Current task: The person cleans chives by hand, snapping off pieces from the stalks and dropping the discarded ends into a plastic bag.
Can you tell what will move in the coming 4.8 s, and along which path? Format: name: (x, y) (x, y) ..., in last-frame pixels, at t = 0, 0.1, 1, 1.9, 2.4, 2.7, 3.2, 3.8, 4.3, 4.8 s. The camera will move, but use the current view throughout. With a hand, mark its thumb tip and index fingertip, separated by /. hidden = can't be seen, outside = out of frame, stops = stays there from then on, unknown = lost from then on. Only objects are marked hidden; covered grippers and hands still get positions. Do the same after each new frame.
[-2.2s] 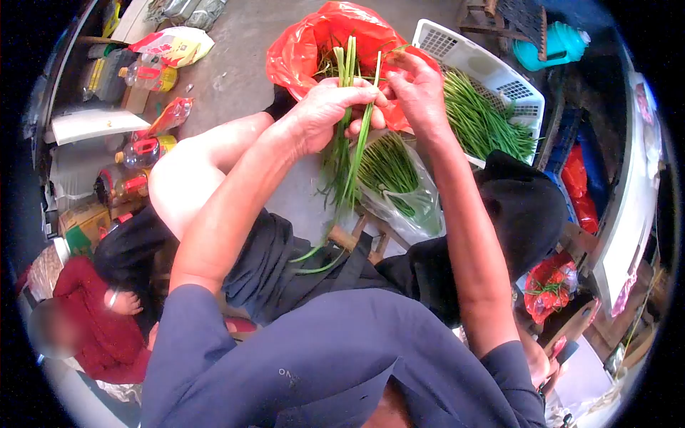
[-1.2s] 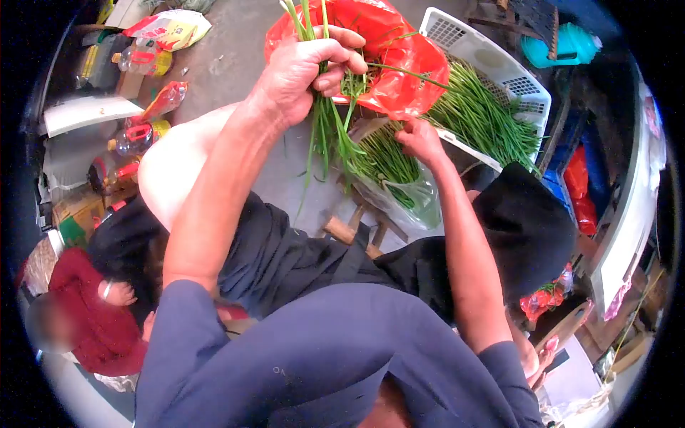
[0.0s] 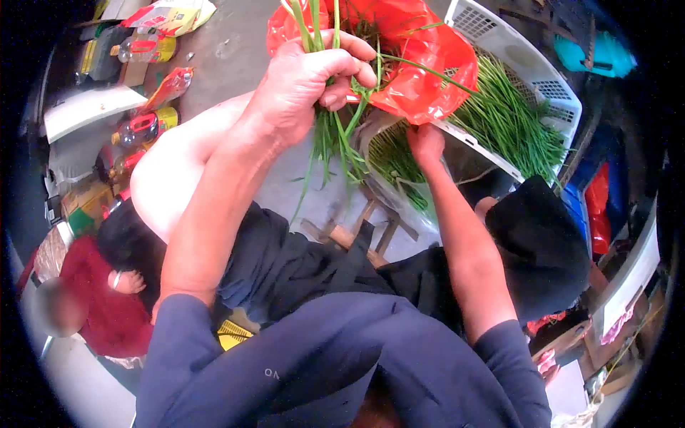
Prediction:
bunch of green chives: (323, 91) (326, 94) (356, 149) (345, 131) (330, 120) (325, 115) (330, 111) (333, 112) (335, 112) (310, 93)
single chive stalk: hidden hidden (417, 175) (382, 138) (359, 126) (359, 122) (355, 124) (354, 127) (353, 142) (326, 116)
left hand: (357, 63)/(368, 55) (358, 63)/(370, 54) (416, 149)/(414, 142) (402, 110)/(396, 114) (376, 100)/(374, 103) (370, 86)/(376, 90) (372, 74)/(379, 80) (370, 67)/(386, 84) (373, 74)/(388, 89) (323, 32)/(357, 49)
right hand: (411, 128)/(418, 128) (412, 130)/(417, 128) (446, 118)/(443, 117) (413, 100)/(405, 100) (461, 48)/(455, 52) (439, 3)/(432, 3) (375, 52)/(373, 62) (387, 49)/(378, 60) (417, 30)/(407, 35) (404, 52)/(412, 61)

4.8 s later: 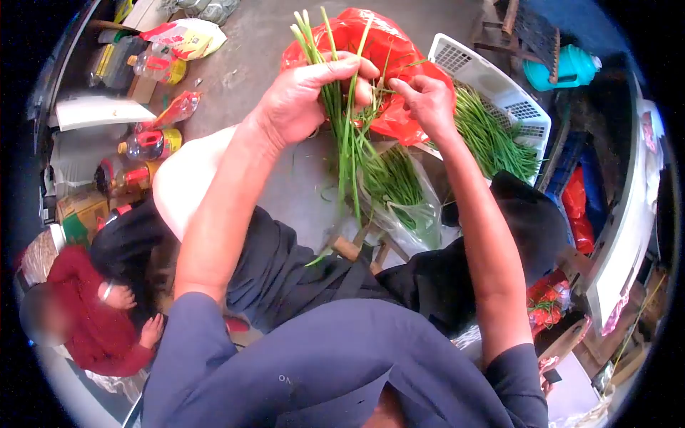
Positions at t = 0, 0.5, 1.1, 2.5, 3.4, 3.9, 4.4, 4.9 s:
bunch of green chives: (337, 105) (327, 104) (335, 101) (356, 138) (363, 135) (361, 136) (356, 133) (345, 128)
single chive stalk: hidden hidden hidden (411, 144) (381, 151) (377, 141) (371, 139) (364, 143)
left hand: (351, 60)/(372, 75) (350, 56)/(364, 68) (360, 73)/(373, 76) (396, 125)/(398, 123) (401, 120)/(397, 117) (395, 117)/(393, 116) (388, 115)/(386, 115) (375, 101)/(384, 104)
right hand: (397, 83)/(404, 91) (408, 159)/(412, 164) (398, 157)/(406, 151) (427, 117)/(421, 121) (428, 98)/(419, 103) (407, 113)/(402, 112) (433, 82)/(429, 83) (411, 67)/(408, 69)

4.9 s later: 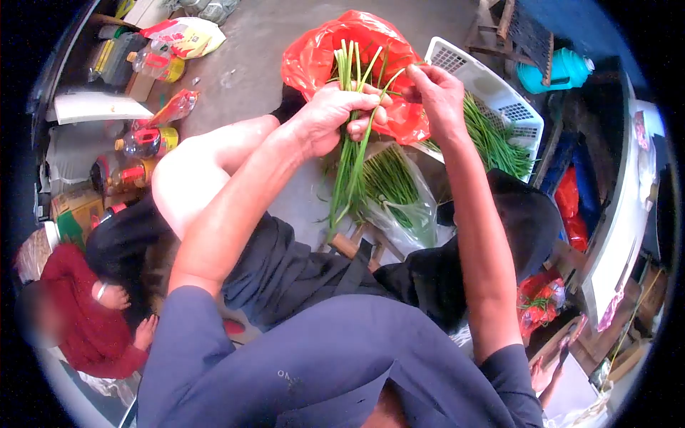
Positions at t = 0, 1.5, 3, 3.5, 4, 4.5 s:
bunch of green chives: (347, 124) (347, 108) (364, 140) (359, 138) (362, 133) (358, 129)
single chive stalk: hidden hidden (381, 166) (375, 166) (385, 154) (375, 141)
left hand: (377, 98)/(385, 102) (376, 75)/(379, 83) (400, 128)/(393, 128) (398, 128)/(391, 124) (396, 120)/(392, 118) (395, 114)/(389, 114)
right hand: (410, 67)/(407, 70) (391, 168)/(393, 166) (413, 111)/(402, 125) (411, 112)/(404, 127) (410, 111)/(401, 119) (401, 117)/(396, 120)

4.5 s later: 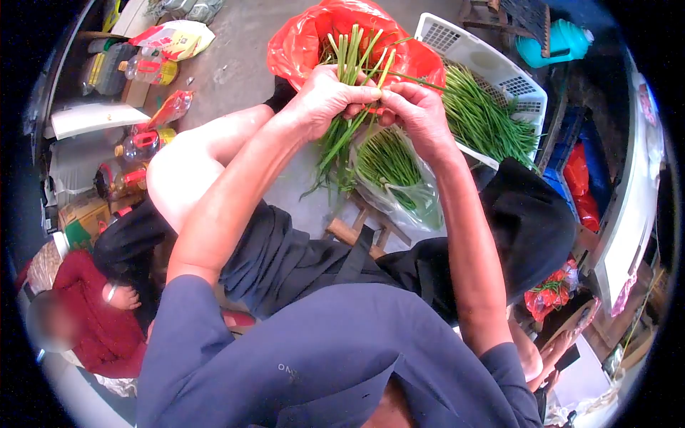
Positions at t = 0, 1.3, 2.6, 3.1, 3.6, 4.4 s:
single chive stalk: (360, 120) (352, 111) (352, 123) (346, 133) (348, 116) (349, 121)
left hand: (377, 90)/(372, 91) (361, 80)/(359, 81) (370, 84)/(370, 86) stops
right hand: (384, 93)/(380, 97) (395, 43)/(388, 49) (378, 75)/(375, 78) (403, 68)/(400, 70) (381, 62)/(377, 66) (378, 71)/(370, 75)

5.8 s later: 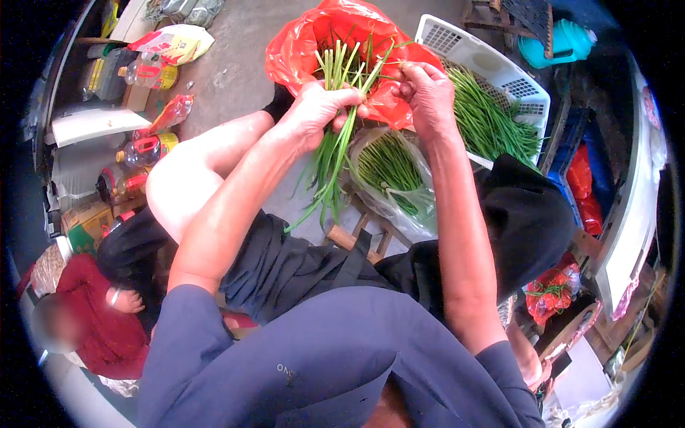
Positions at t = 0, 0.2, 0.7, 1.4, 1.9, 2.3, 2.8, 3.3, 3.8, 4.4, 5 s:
bunch of green chives: (335, 120) (335, 119) (337, 122) (241, 69) (208, 57) (221, 83) (224, 91) (233, 69) (242, 82) (309, 110) (352, 132)
single chive stalk: hidden hidden hidden hidden hidden hidden hidden hidden hidden (394, 155) (382, 142)
left hand: (361, 94)/(361, 100) (365, 94)/(361, 98) (367, 101)/(365, 103) (235, 12)/(267, 14) (204, 14)/(234, 9) (202, 13)/(221, 13) (202, 15)/(208, 16) (222, 15)/(242, 2) (229, 14)/(247, 3) (351, 82)/(359, 77) (402, 118)/(398, 119)
right hand: (405, 63)/(399, 65) (395, 67)/(389, 70) (413, 63)/(407, 68) (379, 74)/(383, 71) (338, 90)/(350, 92) (346, 54)/(363, 57) (404, 149)/(405, 158) (387, 134)/(397, 134) (388, 146)/(390, 139) (410, 105)/(403, 103) (435, 78)/(421, 80)

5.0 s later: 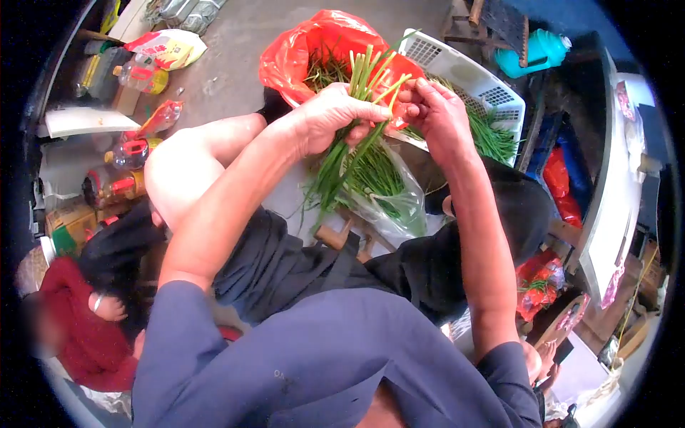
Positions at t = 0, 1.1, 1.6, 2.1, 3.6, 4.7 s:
bunch of green chives: (347, 126) (342, 123) (341, 121) (338, 120) stops
single chive stalk: (372, 137) (362, 134) (364, 128) (361, 129) (357, 140) (343, 148)
left hand: (392, 113)/(388, 115) (381, 101)/(378, 106) (377, 93)/(377, 97) (369, 87)/(370, 91) (366, 86)/(372, 95) (367, 100)/(364, 103)
right hand: (419, 81)/(407, 84) (404, 79)/(395, 92) (416, 74)/(410, 77) (378, 67)/(372, 81) (389, 63)/(380, 71) (386, 70)/(385, 75)

